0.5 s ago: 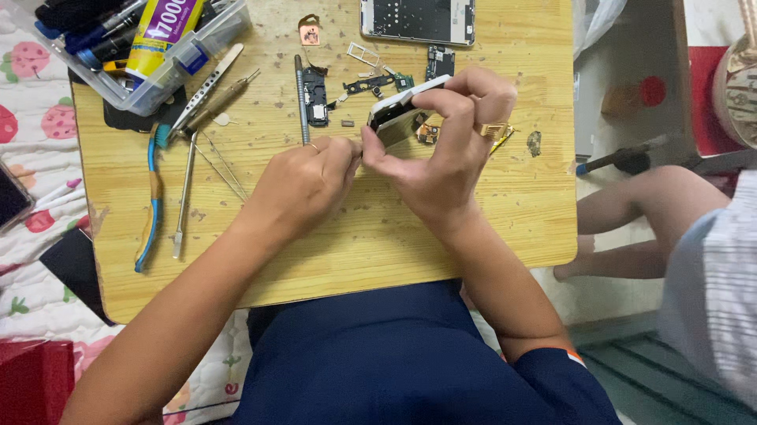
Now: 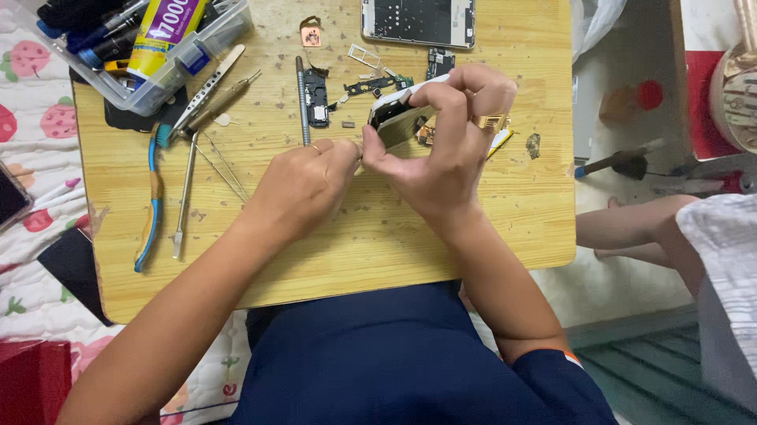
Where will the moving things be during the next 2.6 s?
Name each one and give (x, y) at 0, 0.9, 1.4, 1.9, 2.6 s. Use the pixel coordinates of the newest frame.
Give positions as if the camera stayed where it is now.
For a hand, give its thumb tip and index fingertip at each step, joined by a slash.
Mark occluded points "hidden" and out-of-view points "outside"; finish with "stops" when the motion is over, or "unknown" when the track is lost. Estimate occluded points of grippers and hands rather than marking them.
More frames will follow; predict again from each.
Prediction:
white smartphone with dark screen: (406, 110) (405, 112) (401, 111) (398, 119) (389, 153)
left hand: (337, 169)/(338, 168) (340, 164)/(342, 163) (343, 166)/(344, 161) (349, 153)/(334, 150) (347, 138)/(344, 136)
right hand: (374, 118)/(422, 104) (377, 121)/(422, 103) (379, 122)/(420, 103) (410, 124)/(442, 97) (416, 180)/(407, 198)

